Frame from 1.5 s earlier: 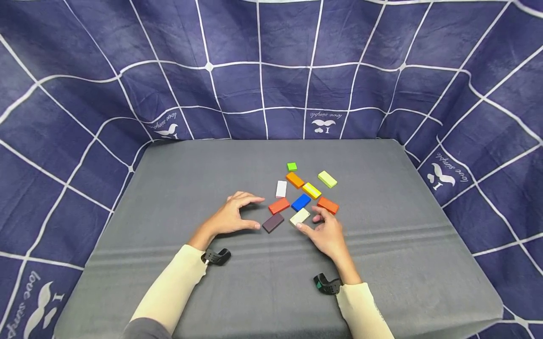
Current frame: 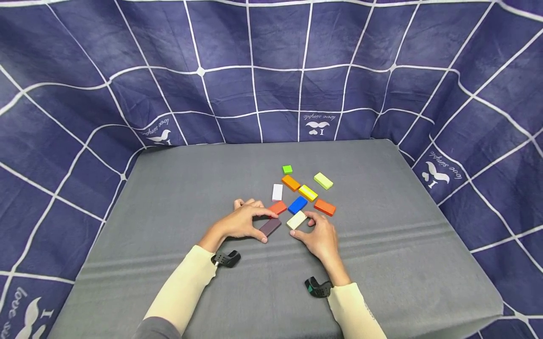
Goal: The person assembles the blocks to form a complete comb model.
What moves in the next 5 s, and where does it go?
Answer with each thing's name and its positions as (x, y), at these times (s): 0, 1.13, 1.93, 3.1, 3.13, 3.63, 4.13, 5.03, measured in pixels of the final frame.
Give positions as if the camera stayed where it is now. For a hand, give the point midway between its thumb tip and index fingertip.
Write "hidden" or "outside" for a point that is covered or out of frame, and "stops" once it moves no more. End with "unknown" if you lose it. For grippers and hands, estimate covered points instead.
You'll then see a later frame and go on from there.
dark purple rectangular block: (270, 226) (255, 214) (222, 182) (226, 185) stops
cream rectangular block: (296, 220) (283, 216) (237, 202) (225, 205) stops
left hand: (269, 233) (254, 220) (220, 185) (224, 187) (224, 188) (224, 190) (222, 184) (217, 191)
right hand: (295, 225) (281, 221) (234, 206) (223, 207) stops

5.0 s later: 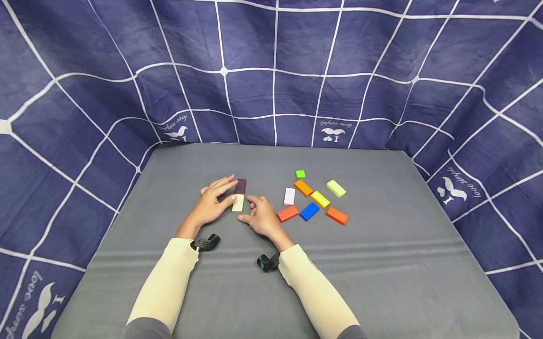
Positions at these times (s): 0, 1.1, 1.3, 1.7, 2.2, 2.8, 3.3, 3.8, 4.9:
blue rectangular block: (309, 211) (309, 211) (309, 211) (311, 210) (311, 210) (311, 212) (304, 207) (284, 201) (241, 219)
left hand: (232, 191) (238, 200) stops
right hand: (238, 209) (300, 211) (306, 213) (309, 213) (309, 214) (310, 216) (302, 212) (283, 206) (238, 222)

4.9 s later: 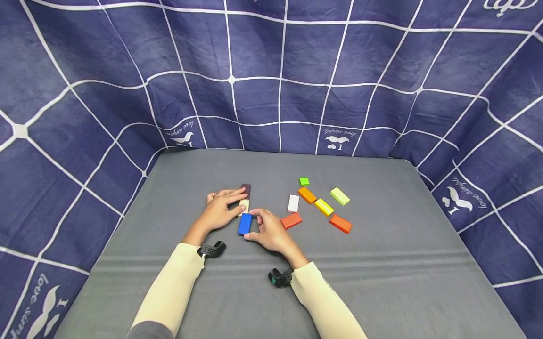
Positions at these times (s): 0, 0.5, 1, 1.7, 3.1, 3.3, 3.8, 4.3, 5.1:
right hand: (242, 227) (238, 229) (238, 229) (240, 227) (298, 180) (305, 176) (305, 180) stops

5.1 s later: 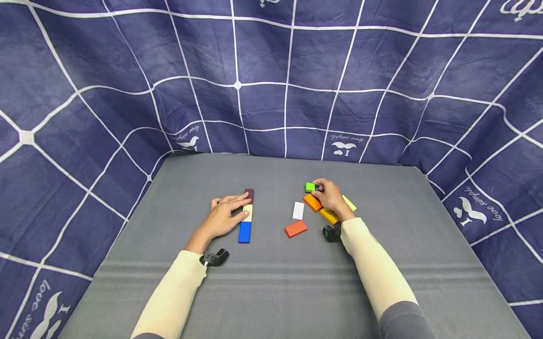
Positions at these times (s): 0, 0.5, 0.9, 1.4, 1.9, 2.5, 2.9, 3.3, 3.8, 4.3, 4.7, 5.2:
small green square block: (310, 187) (309, 181) (301, 186) (285, 197) (267, 214) (250, 233) (244, 243) (244, 246) (245, 246) (244, 246) (244, 243) (245, 239)
right hand: (311, 188) (310, 183) (301, 189) (284, 201) (265, 218) (249, 237) (243, 248) (242, 250) (244, 251) (242, 250) stops

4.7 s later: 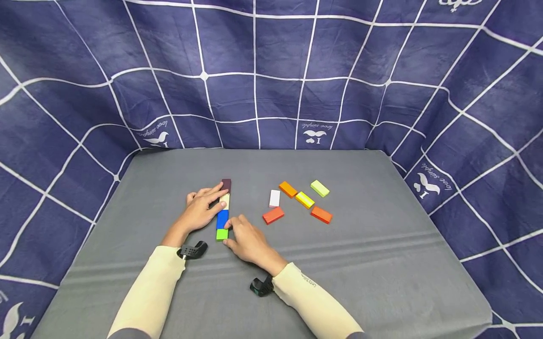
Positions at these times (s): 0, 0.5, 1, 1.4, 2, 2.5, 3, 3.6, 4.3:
white rectangular block: (274, 198) (274, 198) (274, 198) (274, 198) (274, 198) (273, 198) (271, 196) (265, 191) (241, 212)
right hand: (219, 239) (220, 237) (244, 218) (271, 193) (268, 200) (268, 199) (266, 198) (259, 194) (234, 215)

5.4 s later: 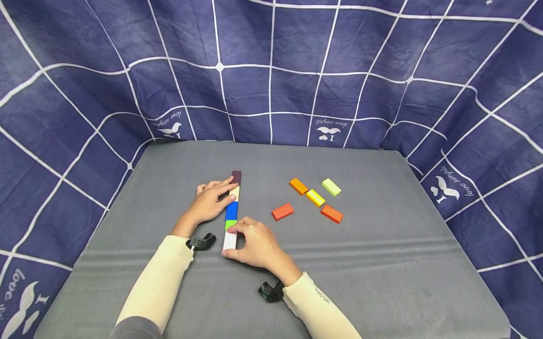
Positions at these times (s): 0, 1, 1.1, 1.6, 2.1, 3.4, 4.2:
right hand: (220, 246) (219, 246) (219, 247) (219, 248) (223, 242) (272, 209) (275, 214)

